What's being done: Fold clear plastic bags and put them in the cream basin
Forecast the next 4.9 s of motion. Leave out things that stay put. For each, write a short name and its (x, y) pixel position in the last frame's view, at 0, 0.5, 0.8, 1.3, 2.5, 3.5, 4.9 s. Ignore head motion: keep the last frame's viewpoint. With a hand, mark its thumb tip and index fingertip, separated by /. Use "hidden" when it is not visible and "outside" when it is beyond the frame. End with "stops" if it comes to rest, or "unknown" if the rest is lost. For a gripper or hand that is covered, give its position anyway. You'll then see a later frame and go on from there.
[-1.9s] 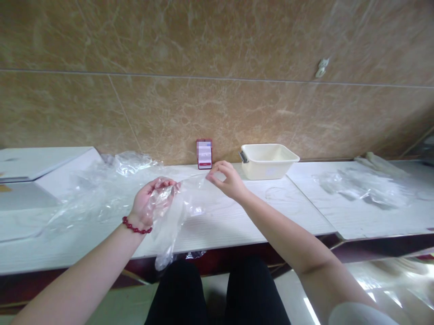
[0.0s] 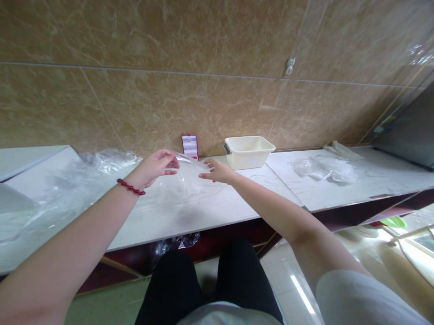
clear plastic bag: (183, 179) (191, 160) (192, 148) (193, 179) (194, 184) (194, 190) (201, 194)
left hand: (177, 155)/(176, 159) (182, 139)/(182, 140) (181, 134)/(182, 134) (186, 180)/(187, 176) (198, 197)/(196, 186) (187, 182)/(182, 175) (213, 197)/(211, 184)
right hand: (201, 176)/(204, 164) (203, 136)/(202, 139) (204, 133)/(205, 136) (209, 177)/(204, 176) (198, 189)/(196, 184) (198, 180)/(205, 172) (223, 178)/(223, 179)

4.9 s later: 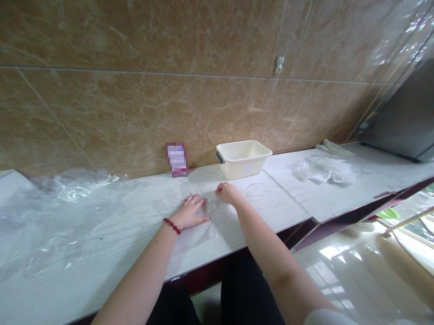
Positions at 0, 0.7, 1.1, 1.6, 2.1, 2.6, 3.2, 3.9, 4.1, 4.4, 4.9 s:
clear plastic bag: (193, 215) (193, 215) (193, 216) (193, 215) (193, 215) (193, 216) (193, 216) (189, 215) (189, 215) (187, 214) (183, 215)
left hand: (208, 218)/(205, 200) (198, 192)/(200, 198) (197, 205)/(196, 202) (195, 206)/(195, 201) (194, 208)/(196, 201) (188, 210)/(191, 202) (199, 213)/(197, 205) (152, 195)/(152, 191) (149, 201)/(147, 201) (158, 201)/(151, 200) (158, 201)/(146, 199)
right hand: (218, 191)/(218, 192) (204, 202)/(202, 194) (209, 204)/(208, 201) (210, 216)/(204, 205) (212, 218)/(204, 205) (214, 219)/(205, 204) (214, 218)/(205, 204) (209, 198)/(207, 191) (203, 186)/(201, 184) (185, 196)/(179, 196) (184, 198)/(177, 199)

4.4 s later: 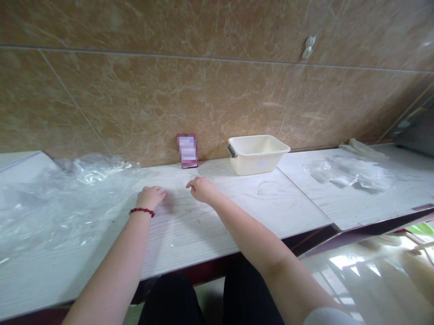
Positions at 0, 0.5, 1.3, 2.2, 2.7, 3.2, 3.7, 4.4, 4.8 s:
left hand: (167, 191)/(161, 190) (167, 191)/(156, 188) (175, 185)/(167, 177) (176, 201)/(175, 195) (174, 192)/(176, 192) (177, 196)/(180, 191) (175, 192)/(179, 188) (179, 200)/(179, 189) (176, 195)/(178, 189)
right hand: (194, 188)/(188, 188) (192, 190)/(186, 191) (186, 193)/(181, 187) (191, 191)/(187, 191) (193, 191)/(189, 191) (190, 193)/(184, 193) (190, 191)/(184, 191) (193, 189)/(188, 190) (193, 189)/(189, 190)

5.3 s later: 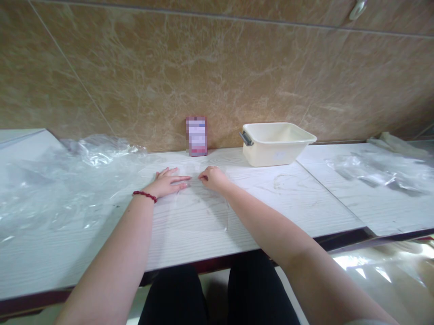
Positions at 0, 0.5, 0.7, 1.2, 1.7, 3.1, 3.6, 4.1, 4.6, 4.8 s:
clear plastic bag: (197, 198) (197, 198) (197, 198) (197, 198) (197, 198) (194, 199) (206, 228) (219, 253) (214, 237) (215, 214)
right hand: (203, 178)/(199, 179) (209, 173)/(207, 173) (200, 177)/(197, 174) (197, 179)/(197, 174) (199, 180)/(201, 176) (212, 224)/(214, 225) (235, 280)/(226, 282) (255, 273)/(237, 247) (250, 242)/(238, 236) (240, 213)/(243, 220)

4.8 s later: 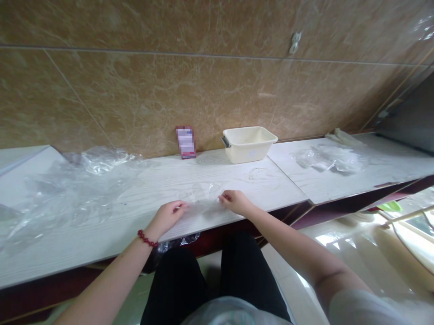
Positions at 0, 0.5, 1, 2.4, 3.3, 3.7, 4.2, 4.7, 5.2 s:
clear plastic bag: (203, 200) (201, 194) (200, 194) (198, 193) (199, 194) (199, 195) (199, 194) (197, 195) (195, 196)
left hand: (186, 208)/(189, 208) (189, 200)/(186, 203) (187, 190)/(185, 193) (179, 191)/(176, 186) (189, 203)/(182, 199) (190, 207)/(183, 200) (190, 205)/(183, 199) (191, 205)/(185, 198) (189, 203)/(181, 197)
right hand: (221, 198)/(224, 203) (219, 191)/(222, 191) (216, 185)/(218, 184) (216, 186)/(212, 181) (217, 186)/(213, 180) (216, 185)/(214, 179) (219, 195)/(220, 190) (216, 199)/(216, 192) (196, 198)/(199, 188)

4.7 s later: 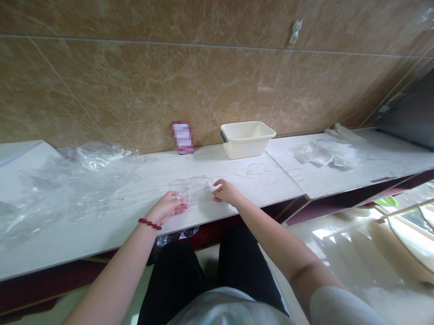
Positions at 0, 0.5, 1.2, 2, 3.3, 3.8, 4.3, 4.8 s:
right hand: (213, 194)/(213, 187) (193, 193)/(196, 183) (187, 199)/(192, 184) unknown

